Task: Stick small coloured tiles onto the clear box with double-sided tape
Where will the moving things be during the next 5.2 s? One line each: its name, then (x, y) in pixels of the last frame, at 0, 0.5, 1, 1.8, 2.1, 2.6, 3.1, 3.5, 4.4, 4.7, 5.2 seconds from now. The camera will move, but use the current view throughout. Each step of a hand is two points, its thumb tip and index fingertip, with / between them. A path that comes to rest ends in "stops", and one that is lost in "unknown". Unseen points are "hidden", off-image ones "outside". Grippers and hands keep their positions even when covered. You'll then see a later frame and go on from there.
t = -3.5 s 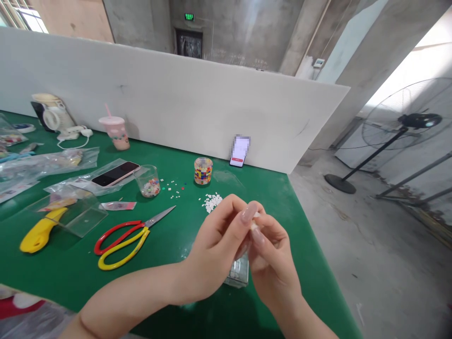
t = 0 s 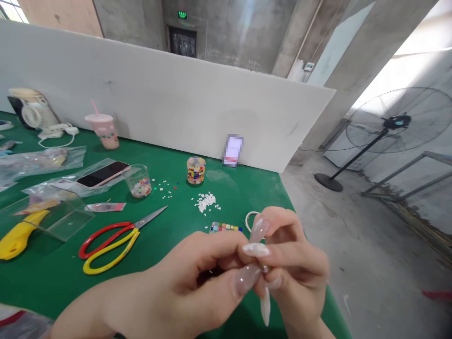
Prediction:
small yellow tile: (265, 268) (267, 249) (266, 246) (265, 243) (265, 238) (262, 238) (260, 237) (261, 237) (268, 233) (259, 232) (263, 246)
left hand: (260, 274)/(252, 306) (259, 255)/(260, 281) (273, 256)/(269, 272) (263, 248)/(266, 272) (262, 247)/(267, 268) (265, 241)/(253, 277) (269, 242)/(262, 271) (271, 243)/(266, 267) (252, 234)/(261, 267) (256, 240)/(263, 272) (258, 248)/(270, 288)
right hand: (267, 271)/(255, 260) (273, 250)/(258, 249) (276, 238)/(260, 240) (274, 232)/(268, 260) (275, 229)/(265, 249) (269, 240)/(255, 247) (268, 234)/(249, 232) (266, 232)/(250, 232) (270, 224)/(255, 228) (258, 224)/(249, 224) (262, 230)/(261, 225)

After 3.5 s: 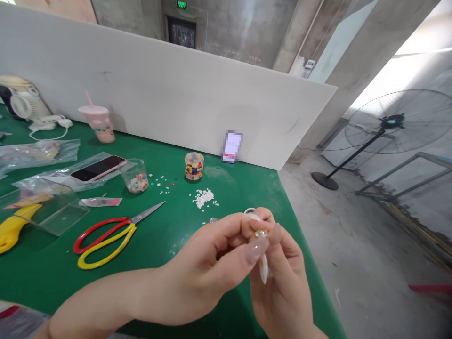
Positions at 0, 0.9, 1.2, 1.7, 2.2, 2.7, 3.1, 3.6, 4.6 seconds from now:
small yellow tile: (261, 233) (267, 228) (258, 228) (262, 242) (261, 244) (257, 251) (256, 255) (256, 255) (253, 244)
left hand: (271, 238)/(266, 262) (252, 229)/(260, 262) (256, 236)/(261, 267) (257, 243)/(268, 283) (258, 251)/(267, 286) (241, 260)/(252, 281) (242, 257)/(257, 290) (242, 259)/(259, 291) (230, 260)/(244, 277)
right hand: (266, 228)/(249, 227) (270, 220)/(254, 223) (257, 220)/(248, 220) (261, 225)/(261, 220) (260, 231)/(260, 224) (253, 240)/(255, 239) (254, 241)/(255, 241) (254, 240)/(255, 242) (251, 229)/(251, 219)

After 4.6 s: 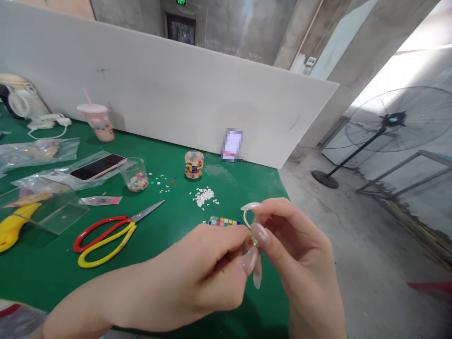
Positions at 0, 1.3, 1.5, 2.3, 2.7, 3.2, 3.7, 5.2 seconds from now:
small yellow tile: (254, 242) (241, 215) (241, 217) (241, 217) (245, 219) (245, 221) (249, 223) hidden
left hand: (231, 258)/(245, 276) (227, 223)/(233, 236) (216, 231)/(231, 237) (217, 229)/(225, 243) (232, 228)/(225, 243) (223, 224)/(221, 243) (247, 216)/(228, 238) (230, 224)/(219, 222)
right hand: (252, 228)/(252, 217) (262, 234)/(242, 215) (260, 233)/(241, 219) (249, 230)/(241, 235) (255, 229)/(248, 239) (256, 234)/(249, 240) (261, 241)/(251, 238) (224, 199)/(228, 204)

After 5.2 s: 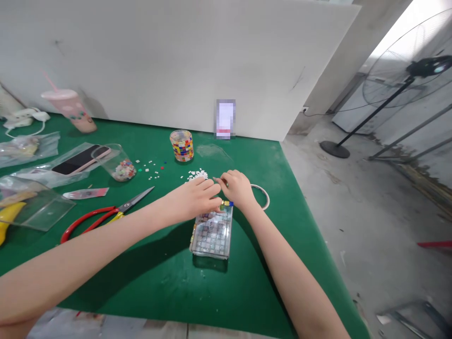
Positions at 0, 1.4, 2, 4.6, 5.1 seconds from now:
left hand: (220, 206)/(209, 204) (224, 207)/(209, 198) (225, 198)/(220, 209) (210, 174)/(219, 190) (170, 163)/(166, 160)

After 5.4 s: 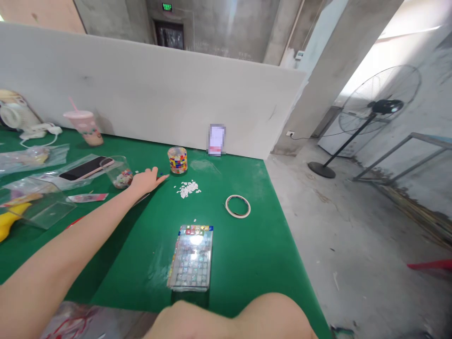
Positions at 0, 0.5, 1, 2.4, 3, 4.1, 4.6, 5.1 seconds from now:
white double-sided tape roll: (238, 206) (237, 207) (232, 199) (214, 168) (210, 168) (217, 175) (215, 179) (217, 181)
left hand: (164, 177)/(159, 174) (170, 173)/(166, 170) (192, 145)/(195, 154) (198, 158)/(201, 157) (198, 149)/(206, 160) (206, 172)/(212, 166) (206, 180)/(209, 174) (203, 183)/(208, 178)

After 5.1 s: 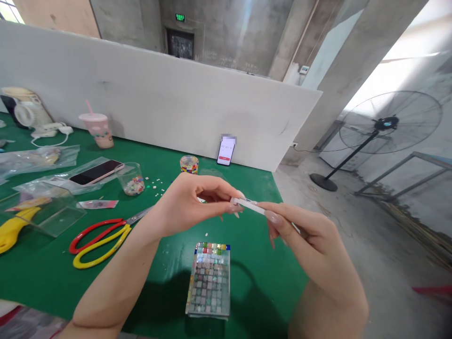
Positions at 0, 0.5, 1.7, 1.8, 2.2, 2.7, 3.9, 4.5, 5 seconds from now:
white double-sided tape roll: (251, 205) (250, 206) (252, 205) (252, 203) (284, 194) (230, 198) hidden hidden hidden
left hand: (239, 208)/(244, 203) (242, 209)/(247, 204) (246, 201)/(249, 196) (243, 199)/(250, 184) (178, 148)/(175, 140) (229, 176)/(225, 166) (241, 211)/(247, 224) (240, 215)/(249, 221) (235, 216)/(236, 231)
right hand: (267, 213)/(247, 207) (265, 216)/(245, 209) (261, 216)/(242, 208) (259, 214)/(242, 206) (301, 203)/(289, 194) (223, 200)/(221, 202) (259, 207)/(256, 198) (259, 199)/(242, 194) (247, 206)/(239, 198)

